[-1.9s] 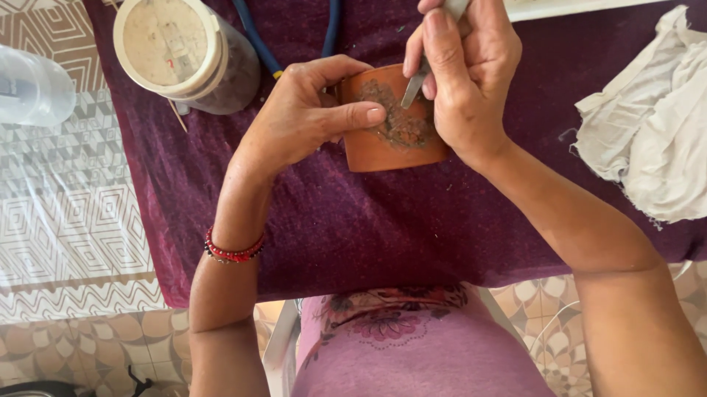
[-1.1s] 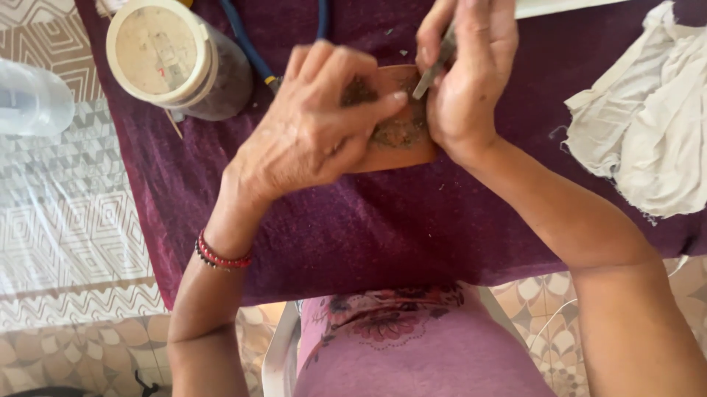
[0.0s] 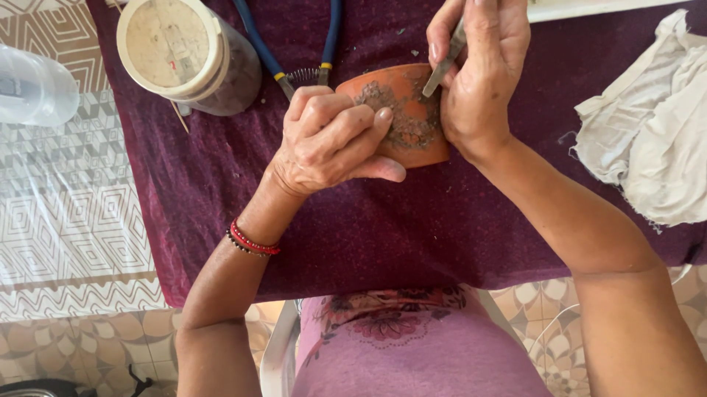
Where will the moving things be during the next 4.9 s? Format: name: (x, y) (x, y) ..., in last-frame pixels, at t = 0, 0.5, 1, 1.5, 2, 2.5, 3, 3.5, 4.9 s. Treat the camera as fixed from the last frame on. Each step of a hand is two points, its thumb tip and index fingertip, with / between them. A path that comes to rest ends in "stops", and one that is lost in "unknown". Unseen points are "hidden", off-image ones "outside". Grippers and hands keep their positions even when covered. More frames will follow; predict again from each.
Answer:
flat metal scraping tool: (455, 44) (453, 44) (454, 41) (453, 44) (453, 43) (453, 42) (453, 41) (453, 42) (403, 85)
left hand: (406, 177)/(387, 118) (401, 119)/(409, 107) (409, 87)/(385, 106) (406, 98)/(390, 107) (398, 96)/(387, 100) (390, 92)/(383, 99) (386, 93)/(385, 97) (383, 88)/(381, 98) (373, 86)/(375, 97)
right hand: outside/(456, 6) outside outside outside/(455, 3) outside outside/(456, 1) outside/(456, 0) outside/(455, 2) (385, 89)/(412, 102)

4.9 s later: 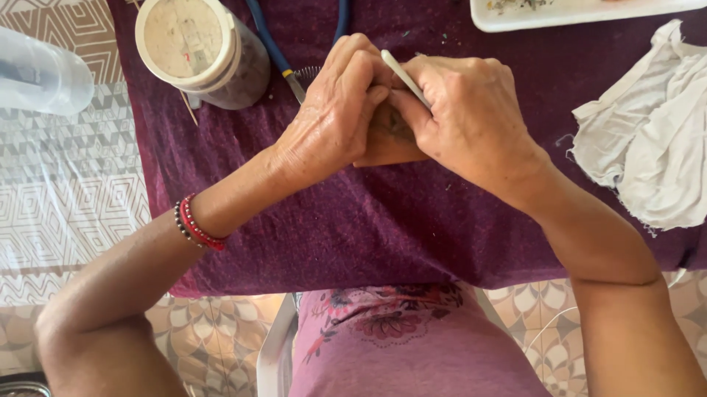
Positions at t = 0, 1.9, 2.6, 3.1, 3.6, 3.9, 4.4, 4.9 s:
curved terracotta piece with gray residue: (395, 117) (412, 111) (394, 106) (396, 106) stops
flat metal scraping tool: (409, 82) hidden outside outside outside (411, 5) outside outside
left hand: (381, 80)/(381, 91) (423, 187)/(406, 57) (412, 152)/(412, 110) (405, 157)/(428, 138) stops

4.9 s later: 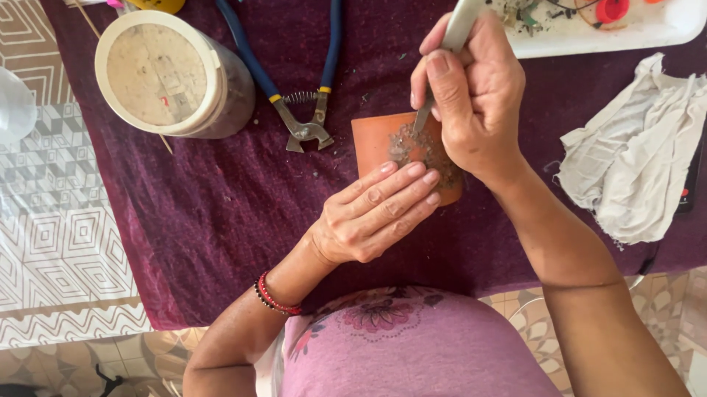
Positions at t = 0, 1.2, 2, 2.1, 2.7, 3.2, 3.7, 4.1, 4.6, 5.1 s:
flat metal scraping tool: (445, 60) (450, 72) (451, 73) (458, 72) (447, 82) (451, 85) (451, 84) (447, 92) (444, 93) (435, 97)
right hand: (435, 53)/(426, 54) (439, 65)/(435, 70) (443, 65)/(437, 67) (445, 63)/(439, 67) (433, 72)/(435, 71) (437, 74)/(436, 78) (432, 85)/(429, 94) (427, 86)/(430, 93) (432, 83)/(430, 85) (421, 86)/(421, 89)

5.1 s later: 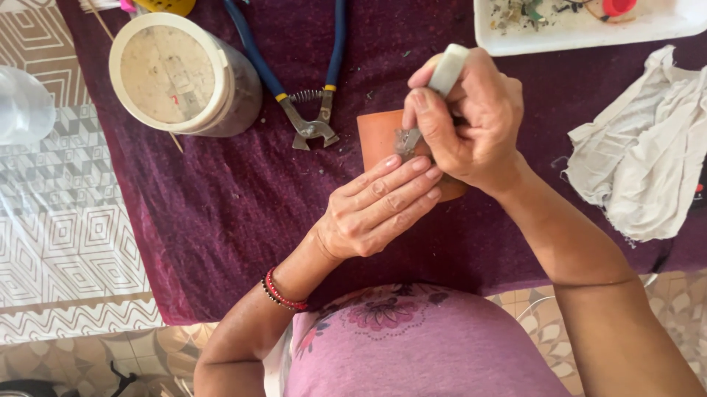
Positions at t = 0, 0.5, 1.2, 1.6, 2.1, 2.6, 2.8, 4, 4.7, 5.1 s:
flat metal scraping tool: (435, 94) (449, 80) (442, 88) (471, 58) (480, 63) (476, 68) (476, 68) (475, 66) (483, 69) (475, 134)
left hand: (417, 206)/(437, 193) (418, 208)/(439, 193) (417, 207)/(438, 194) (386, 168)/(397, 153) (411, 147)/(410, 150) (404, 149)/(406, 144) (402, 145)/(404, 139) (382, 147)/(380, 154) (361, 104)/(364, 110) outside
right hand: (421, 83)/(421, 86) (432, 72)/(429, 78) (426, 80)/(426, 81) (465, 43)/(460, 44) (472, 50)/(465, 48) (472, 51)/(466, 51) (471, 51)/(464, 52) (467, 52)/(461, 52) (491, 55)/(469, 63) (465, 143)/(446, 135)

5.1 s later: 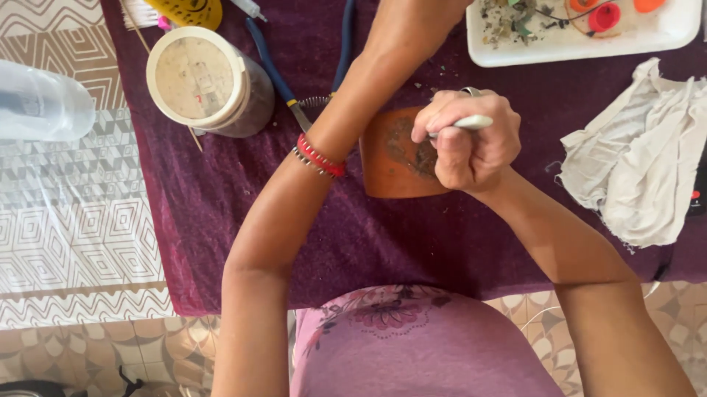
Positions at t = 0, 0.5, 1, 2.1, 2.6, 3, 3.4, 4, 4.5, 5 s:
flat metal scraping tool: (458, 126) (499, 79) (493, 79) (494, 73) (461, 74) (464, 74) (462, 77) (444, 96) (433, 101) (448, 98)
left hand: outside/(405, 11) (391, 12)/(369, 35) (380, 148)/(378, 142) (391, 138)/(382, 138) (376, 139)/(371, 135) (420, 206)/(406, 141) (421, 199)/(399, 152) (418, 197)/(397, 168) stops
right hand: (448, 132)/(434, 128) (524, 66)/(498, 71) (516, 66)/(495, 69) (516, 59)/(494, 62) (454, 57)/(474, 37) (470, 56)/(472, 46) (466, 53)/(465, 45) (440, 69)/(438, 46) (430, 76)/(432, 68) (445, 75)/(447, 72)

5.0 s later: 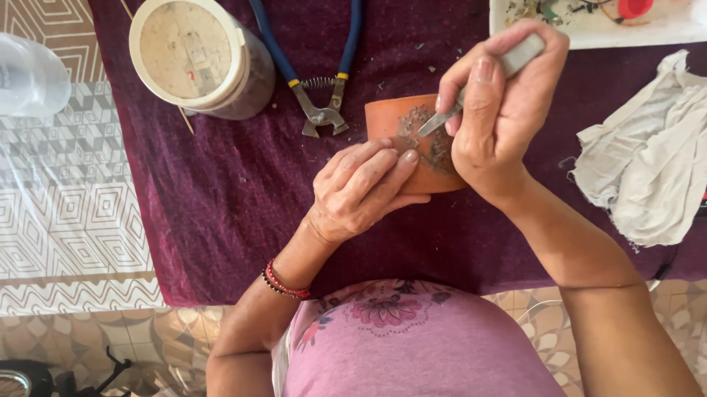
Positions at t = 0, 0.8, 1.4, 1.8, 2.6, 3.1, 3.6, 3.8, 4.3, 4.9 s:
flat metal scraping tool: (481, 85) (469, 95) (462, 98) (474, 91) (468, 96) (455, 106) (475, 96) (457, 104) (460, 98) (472, 92)
right hand: (481, 58)/(482, 55) (474, 71)/(476, 66) (460, 72)/(461, 65) (474, 67)/(475, 65) (471, 70)/(473, 65) (457, 80)/(463, 76) (477, 74)/(483, 72) (457, 82)/(465, 76) (462, 77)/(468, 73) (475, 67)/(480, 65)

